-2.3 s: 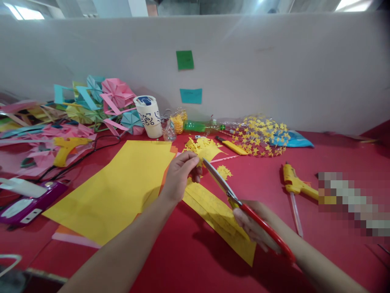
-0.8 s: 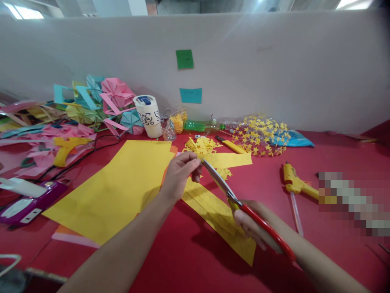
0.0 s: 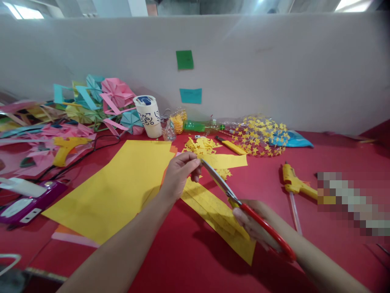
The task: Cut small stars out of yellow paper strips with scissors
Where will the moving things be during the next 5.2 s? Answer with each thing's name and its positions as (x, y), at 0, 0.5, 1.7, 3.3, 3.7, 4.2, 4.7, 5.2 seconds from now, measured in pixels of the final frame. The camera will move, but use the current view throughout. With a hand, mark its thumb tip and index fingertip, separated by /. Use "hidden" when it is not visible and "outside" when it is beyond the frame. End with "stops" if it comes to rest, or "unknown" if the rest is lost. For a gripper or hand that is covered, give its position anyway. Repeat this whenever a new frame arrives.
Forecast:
red-handled scissors: (233, 199) (234, 200) (233, 200) (234, 201) (233, 202) (232, 201) (240, 190) (240, 189)
yellow paper strip with drawn stars: (226, 162) (224, 163) (210, 155) (195, 148) (207, 144) (207, 167) (206, 186) (206, 186)
small yellow paper star: hidden hidden hidden hidden hidden (200, 162) (209, 180) (225, 202)
left hand: (200, 161)/(199, 167) (199, 160)/(199, 166) (205, 164)/(206, 173) (200, 163)/(199, 168) (200, 165)/(200, 174) (199, 164)/(197, 173) (208, 184)/(206, 186) (225, 205)/(227, 209)
right hand: (228, 210)/(246, 225) (227, 211)/(246, 223) (225, 214)/(236, 228) (230, 209)/(239, 230) (232, 208)/(240, 232) (233, 209)/(239, 235) (236, 197)/(240, 217) (230, 206)/(236, 211)

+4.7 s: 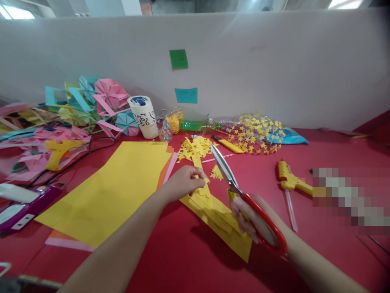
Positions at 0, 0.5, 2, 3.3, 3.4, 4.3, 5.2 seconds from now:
red-handled scissors: (235, 189) (236, 188) (230, 198) (229, 198) (230, 198) (229, 198) (232, 192)
small yellow paper star: (205, 180) (221, 201) (198, 163) (197, 163) (198, 163) (199, 161) hidden
left hand: (204, 184)/(202, 185) (221, 204)/(223, 207) (199, 166)/(197, 173) stops
right hand: (231, 196)/(236, 215) (226, 205)/(232, 210) (223, 210)/(237, 221) (223, 209)/(240, 219) (223, 209)/(240, 221) (219, 211)/(236, 222) (226, 200)/(238, 217)

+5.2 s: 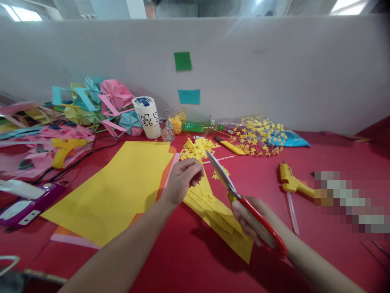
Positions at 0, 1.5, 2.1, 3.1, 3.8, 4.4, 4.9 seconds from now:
red-handled scissors: (234, 193) (251, 175) (251, 174) (220, 213) (230, 183) (255, 171) (249, 178)
yellow paper strip with drawn stars: (205, 186) (203, 186) (191, 166) (172, 169) (221, 201) (225, 179) (198, 189)
left hand: (200, 164)/(201, 176) (204, 185)/(208, 178) (196, 170)/(194, 170) (176, 149)/(177, 151) (223, 204)/(227, 201) (234, 196)/(230, 201) (223, 192)/(218, 211)
right hand: (228, 200)/(239, 218) (240, 181)/(248, 193) (240, 181)/(249, 194) (227, 225)/(234, 225) (228, 200)/(234, 204) (241, 183)/(250, 207) (234, 193)/(245, 206)

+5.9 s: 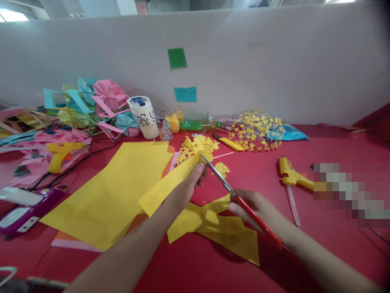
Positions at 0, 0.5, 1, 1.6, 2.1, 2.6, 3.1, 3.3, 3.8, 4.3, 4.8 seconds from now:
red-handled scissors: (232, 192) (230, 193) (230, 192) (230, 192) (230, 193) (239, 180) (239, 184) (235, 189) (232, 193) stops
yellow paper strip with drawn stars: (174, 179) (170, 177) (170, 177) (170, 176) (171, 176) (193, 154) (195, 171) (198, 178) (204, 184) (203, 184) (198, 179)
left hand: (202, 162)/(206, 176) (200, 164)/(207, 177) (200, 164)/(208, 176) (200, 164)/(208, 175) (200, 164)/(207, 176) (190, 163)/(196, 146) (200, 163)/(199, 160) (205, 163)/(203, 175) (206, 165)/(207, 173) (205, 165)/(206, 173) (203, 163)/(202, 171)
right hand: (225, 209)/(239, 213) (224, 210)/(241, 216) (223, 211)/(239, 216) (224, 210)/(239, 216) (224, 210)/(240, 215) (236, 188)/(247, 205) (238, 195)/(253, 206) (232, 199)/(247, 210) (229, 202)/(239, 218) (228, 202)/(241, 217) (228, 201)/(244, 215)

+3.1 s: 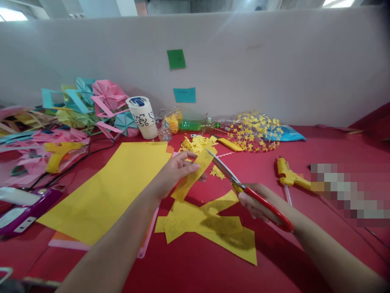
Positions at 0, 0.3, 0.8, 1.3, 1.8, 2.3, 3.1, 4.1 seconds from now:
red-handled scissors: (237, 184) (233, 189) (230, 193) (230, 192) (231, 193) (234, 186) (229, 194) (228, 194)
yellow paper strip with drawn stars: (194, 171) (197, 178) (202, 184) (201, 183) (196, 179) (200, 162) (165, 143) (167, 142)
left hand: (198, 163)/(198, 160) (203, 164)/(201, 175) (204, 165)/(205, 173) (203, 165)/(205, 173) (201, 163)/(201, 171) (225, 183)/(225, 179) (193, 158)/(193, 167) (195, 159)/(198, 162)
right hand: (236, 195)/(251, 206) (230, 199)/(245, 210) (227, 202)/(237, 217) (226, 202)/(239, 217) (226, 201)/(242, 215) (232, 193)/(239, 213) (227, 204)/(236, 218) (226, 206)/(238, 220)

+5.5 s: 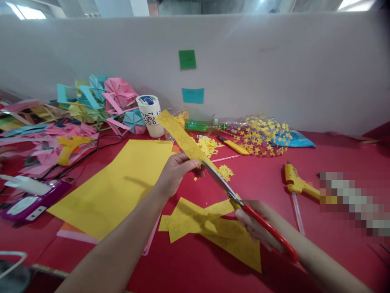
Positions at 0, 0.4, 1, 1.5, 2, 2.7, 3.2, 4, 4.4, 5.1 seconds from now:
yellow paper strip with drawn stars: (180, 137) (172, 143) (173, 167) (174, 167) (175, 149) (200, 124) (205, 125) (206, 126) (207, 126) (212, 131)
left hand: (200, 162)/(202, 165) (201, 163)/(205, 169) (207, 165)/(213, 177) (206, 165)/(213, 175) (204, 162)/(209, 168) (199, 156)/(199, 166) (200, 157)/(198, 167) stops
right hand: (231, 210)/(247, 223) (232, 211)/(246, 223) (233, 209)/(236, 226) (226, 211)/(238, 224) (227, 207)/(240, 221) (226, 213)/(240, 224) (229, 212)/(243, 226) stops

